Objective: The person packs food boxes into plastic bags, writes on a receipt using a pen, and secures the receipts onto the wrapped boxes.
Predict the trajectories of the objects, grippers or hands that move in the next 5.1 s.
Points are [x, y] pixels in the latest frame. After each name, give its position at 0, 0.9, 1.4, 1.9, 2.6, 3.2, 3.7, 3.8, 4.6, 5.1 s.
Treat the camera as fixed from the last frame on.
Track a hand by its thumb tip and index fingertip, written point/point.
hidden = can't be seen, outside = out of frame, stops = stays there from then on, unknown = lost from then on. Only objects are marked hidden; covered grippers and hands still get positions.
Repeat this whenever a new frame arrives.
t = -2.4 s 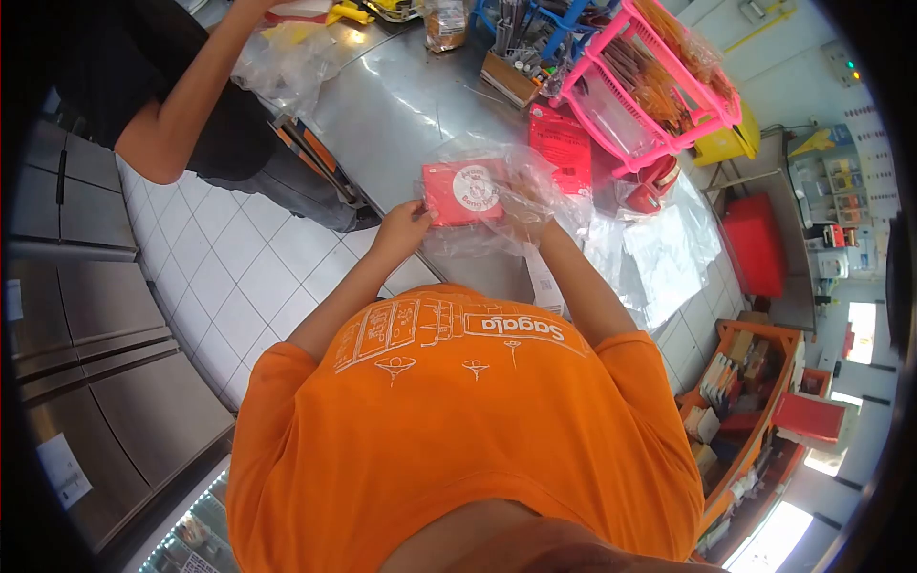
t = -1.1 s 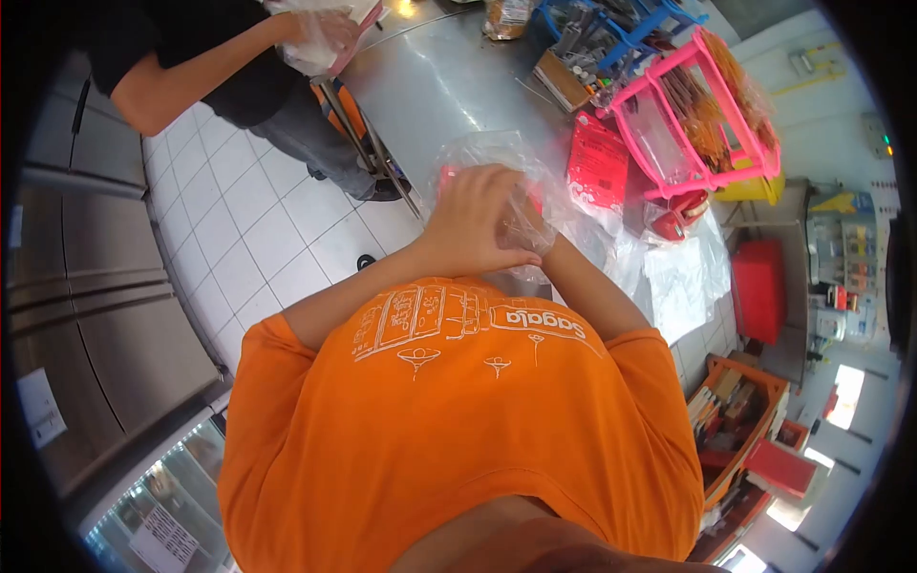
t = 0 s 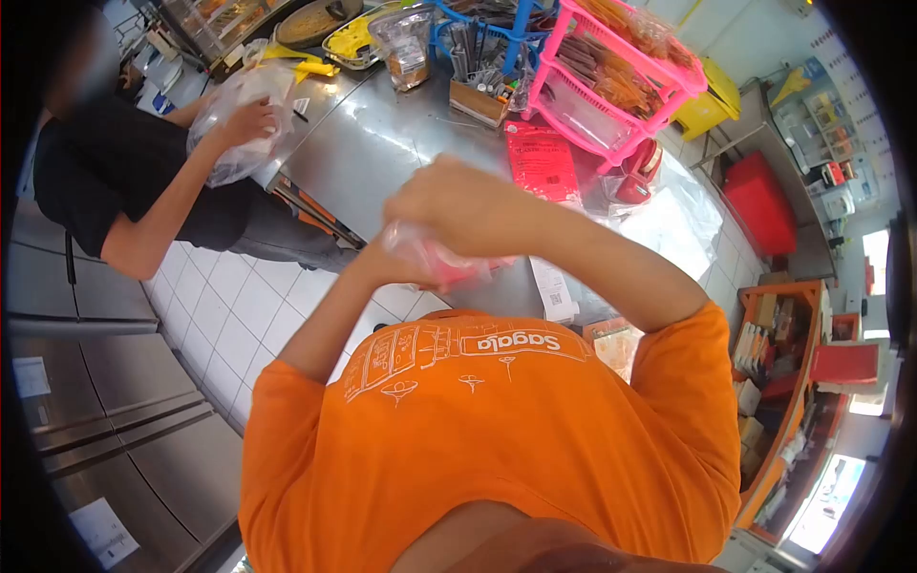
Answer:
red food box: [456, 264] [475, 228] [359, 144] [431, 161] [372, 256] [397, 214] [389, 192] [392, 197] [392, 212] [400, 201]
clear plastic bag: [437, 255] [421, 228] [302, 142] [349, 147] [395, 220] [376, 167] [356, 169] [359, 172] [379, 163] [371, 147]
thin bag tie: hidden hidden hidden hidden hidden hidden hidden [458, 158] [413, 200] [388, 192]
left hand: [438, 272]/[438, 211] [467, 240]/[463, 208] [310, 123]/[319, 125] [361, 169]/[364, 130] [361, 221]/[374, 204] [377, 198]/[373, 193] [368, 190]/[374, 186] [374, 190]/[378, 190] [384, 191]/[387, 183] [389, 185]/[388, 190]
right hand: [419, 233]/[405, 228] [436, 234]/[428, 223] [425, 257]/[399, 193] [445, 226]/[405, 141] [384, 194]/[373, 210] [428, 171]/[433, 172] [433, 166]/[440, 166] [446, 156]/[450, 159] [398, 204]/[402, 200] [388, 203]/[395, 199]

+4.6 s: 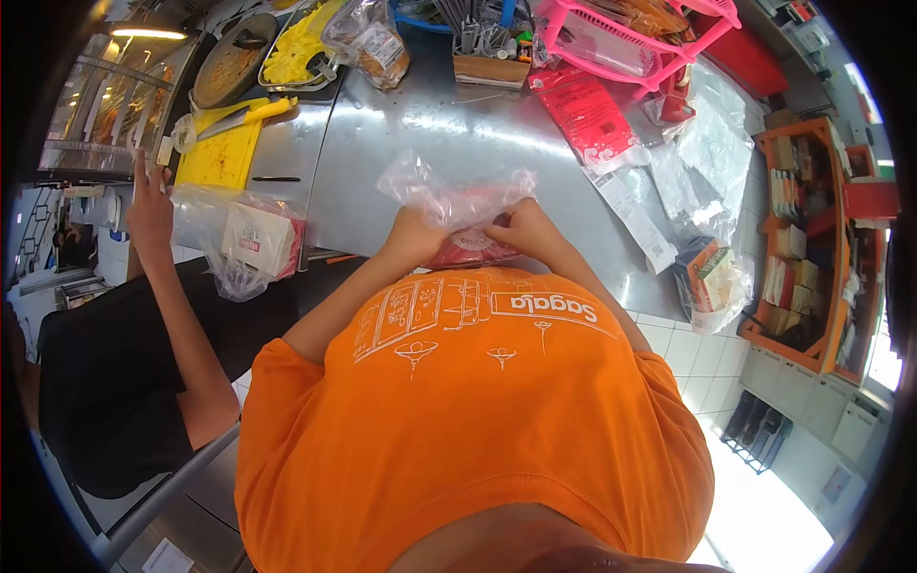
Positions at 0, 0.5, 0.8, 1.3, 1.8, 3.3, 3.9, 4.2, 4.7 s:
red food box: [473, 235] [485, 224] [487, 224] [486, 225] [484, 221] [503, 205] stops
clear plastic bag: [458, 205] [456, 194] [456, 195] [455, 196] [461, 192] [494, 200] stops
long printed receipt: [633, 219] [633, 219] [633, 219] [633, 219] [633, 219] [563, 142] [491, 127] [502, 118] [436, 87]
thin bag tie: [502, 219] [478, 228] [477, 229] [476, 230] [473, 217] hidden hidden hidden hidden
left hand: [458, 221]/[452, 207] [472, 218]/[467, 220] [470, 217]/[469, 214] [472, 218]/[469, 214] [474, 215]/[472, 212] [524, 171]/[563, 181] [558, 169]/[569, 160] [563, 190]/[557, 190] [512, 125]/[510, 136]
right hand: [488, 232]/[487, 223] [486, 241]/[491, 233] [484, 239]/[489, 233] [481, 240]/[486, 234] [488, 237]/[480, 228] [566, 201]/[557, 192] [578, 199]/[568, 201] [566, 202]/[564, 202] [622, 183]/[615, 177]

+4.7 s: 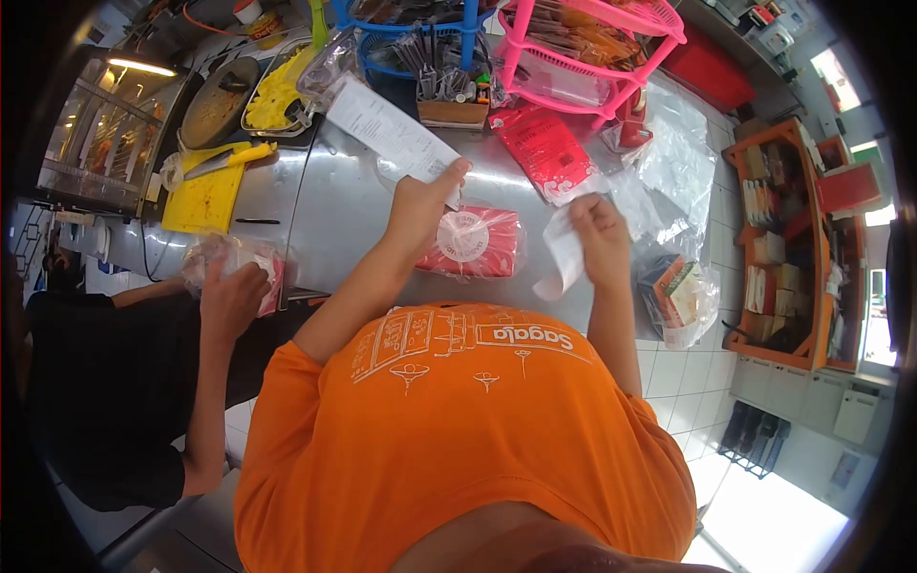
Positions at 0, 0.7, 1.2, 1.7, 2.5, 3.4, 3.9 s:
long printed receipt: [394, 135] [488, 229] [489, 246] [494, 248] stops
small torn receipt piece: [562, 254] [597, 254] [597, 254] [597, 254] hidden hidden hidden
piece of clear tape: hidden hidden hidden hidden [623, 156] [508, 241] [517, 252]
left hand: [463, 166]/[463, 176] [467, 225]/[457, 188] [485, 269]/[482, 202] [495, 273]/[477, 206] [501, 277]/[469, 212] [499, 278]/[462, 210] [474, 264]/[463, 212]
right hand: [570, 210]/[564, 206] [499, 220]/[502, 233] [578, 222]/[574, 222] [640, 109]/[639, 121] [620, 158]/[619, 162] [507, 251]/[519, 232] [528, 253]/[536, 241]

